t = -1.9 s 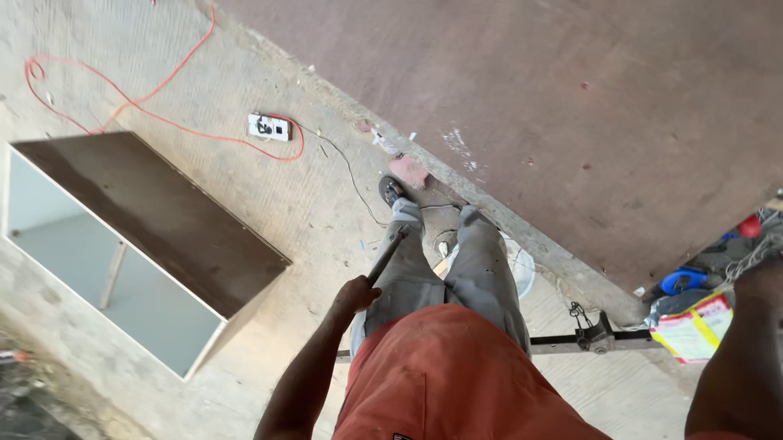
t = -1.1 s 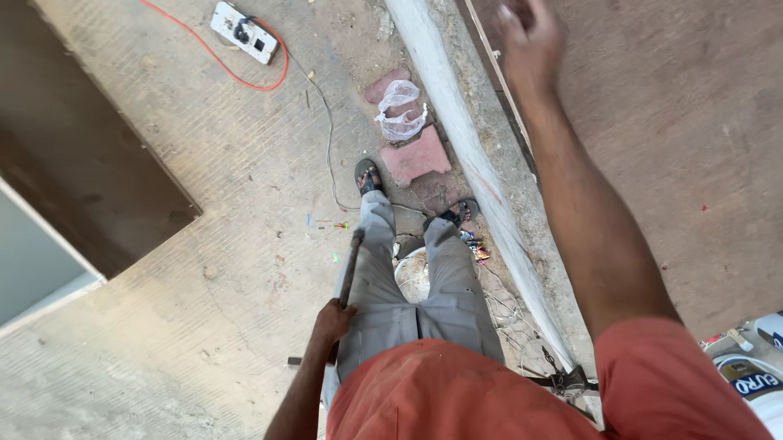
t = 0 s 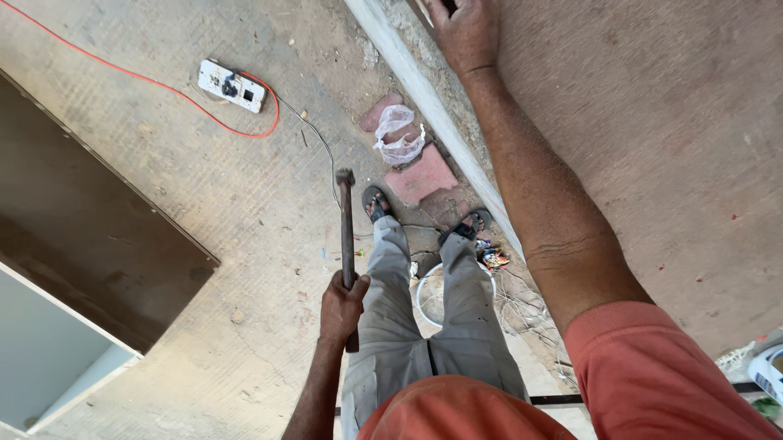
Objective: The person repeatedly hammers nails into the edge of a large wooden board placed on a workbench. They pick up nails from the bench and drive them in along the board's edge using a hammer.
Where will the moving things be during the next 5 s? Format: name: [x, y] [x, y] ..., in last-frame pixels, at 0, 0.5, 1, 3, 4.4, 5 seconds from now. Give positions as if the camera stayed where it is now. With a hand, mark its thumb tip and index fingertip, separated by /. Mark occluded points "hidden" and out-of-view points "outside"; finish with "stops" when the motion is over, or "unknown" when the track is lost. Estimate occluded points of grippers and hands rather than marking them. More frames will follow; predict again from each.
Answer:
hammer with dark handle: [347, 244] [356, 123] [381, 109] [386, 139] [390, 131] [320, 36]
left hand: [366, 277]/[358, 287] [383, 188]/[370, 181] [394, 175]/[387, 166] [391, 182]/[409, 184] [400, 177]/[411, 179] [366, 179]/[376, 162]
right hand: outside [415, 5]/outside unknown

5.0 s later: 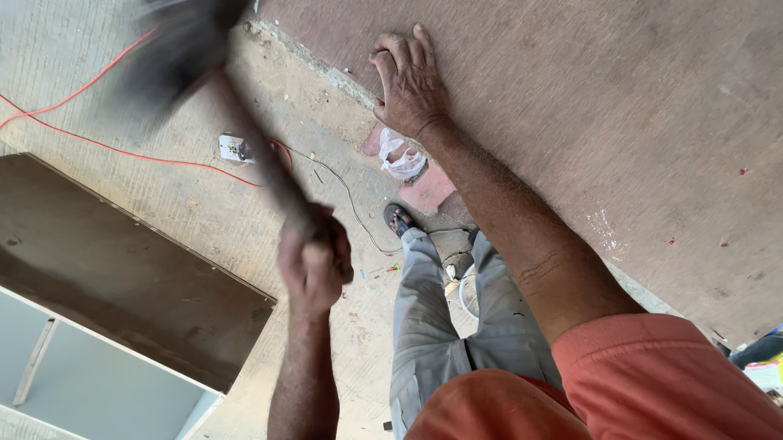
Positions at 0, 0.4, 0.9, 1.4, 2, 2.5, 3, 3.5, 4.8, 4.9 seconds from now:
hammer with dark handle: [251, 134] [278, 137] [278, 144] [204, 285] [341, 145] [315, 154] [399, 305] [409, 298] [401, 336] [399, 337]
small nail with white tab: hidden hidden hidden hidden hidden hidden hidden hidden [510, 127] [482, 102]
left hand: [320, 237]/[334, 216] [318, 207]/[328, 209] [332, 214]/[340, 226] [303, 256]/[311, 253] [340, 192]/[345, 203] [330, 206]/[334, 213] [404, 331]/[390, 345] [415, 325]/[392, 320] [415, 356]/[404, 360] [413, 360]/[403, 366]
right hand: [379, 98]/[377, 55] [377, 105]/[375, 54] [382, 102]/[381, 59] [383, 100]/[382, 61] [380, 97]/[380, 58] [363, 81]/[363, 33] [581, 283]/[592, 269] [758, 274]/[762, 272] [509, 130]/[508, 120] [479, 105]/[478, 96]

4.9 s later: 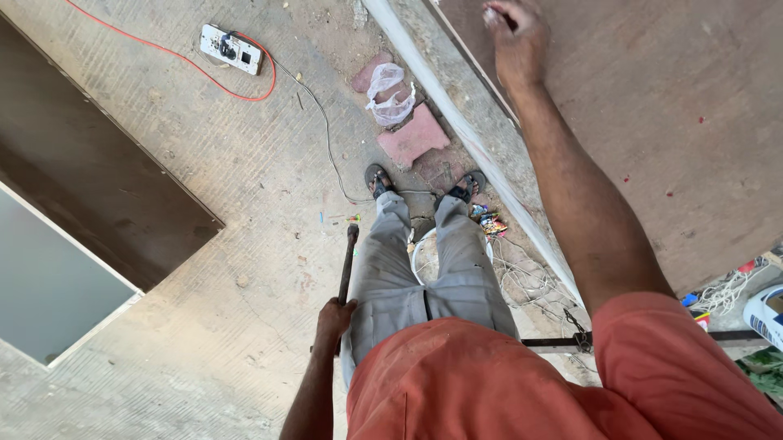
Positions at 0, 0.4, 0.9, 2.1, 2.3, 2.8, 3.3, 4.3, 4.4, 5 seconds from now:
hammer with dark handle: [346, 275] [348, 272] [349, 243] [391, 62] [395, 62] [386, 66] [366, 143] [426, 107] [435, 103] [443, 98]
small nail with white tab: [491, 15] outside outside outside outside outside [445, 12] stops
left hand: [355, 299]/[343, 305] [356, 293]/[346, 300] [358, 269]/[349, 279] [390, 123]/[394, 126] [390, 122]/[391, 130] [384, 124]/[388, 134] [373, 186]/[378, 190] [433, 149]/[465, 153] [446, 144]/[478, 147] [449, 136]/[479, 143]
right hand: [487, 18]/[489, 7] outside outside [424, 2]/outside [423, 1]/outside outside [441, 23]/outside [491, 26]/outside [493, 26]/outside [483, 29]/outside

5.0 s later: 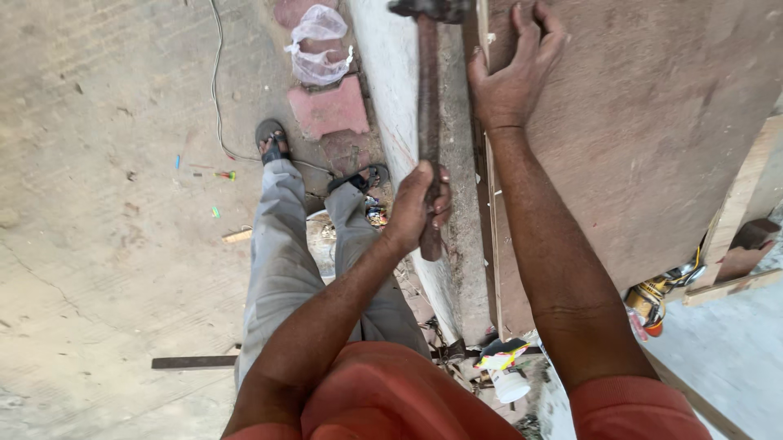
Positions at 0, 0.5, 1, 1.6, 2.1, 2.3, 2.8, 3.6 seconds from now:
hammer with dark handle: [428, 116] [398, 83] [371, 67] [395, 78] [399, 76] [246, 270] [313, 139] [284, 106]
left hand: [423, 163]/[446, 180] [376, 156]/[367, 154] [384, 165]/[367, 161] [370, 132]/[348, 146] [366, 131]/[356, 145] [373, 177]/[359, 182] [375, 130]/[354, 128] [266, 168]/[260, 189]
right hand: [480, 52]/[520, 11] [440, 46]/[516, 1] [429, 43]/outside [429, 40]/outside [426, 50]/[497, 2] [426, 51]/[493, 4] [424, 47]/[492, 2] [427, 90]/[489, 31]

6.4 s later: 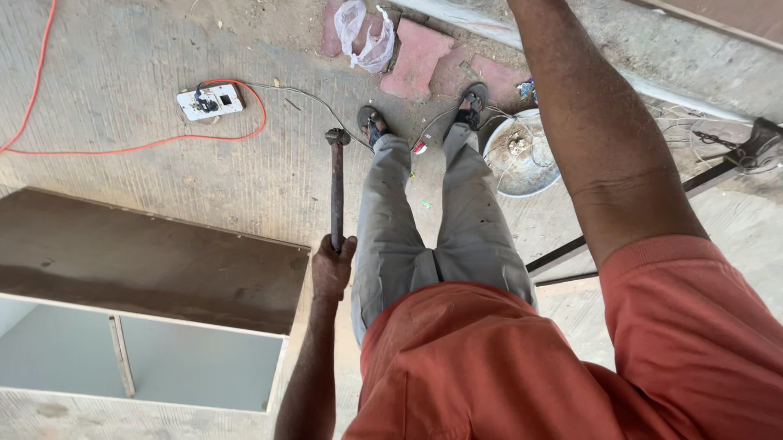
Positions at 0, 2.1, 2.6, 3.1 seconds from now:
hammer with dark handle: [338, 202] [380, 37] [356, 99] [374, 114]
left hand: [353, 238]/[343, 246] [388, 108]/[388, 114] [367, 157]/[369, 161] [376, 164]/[377, 168]

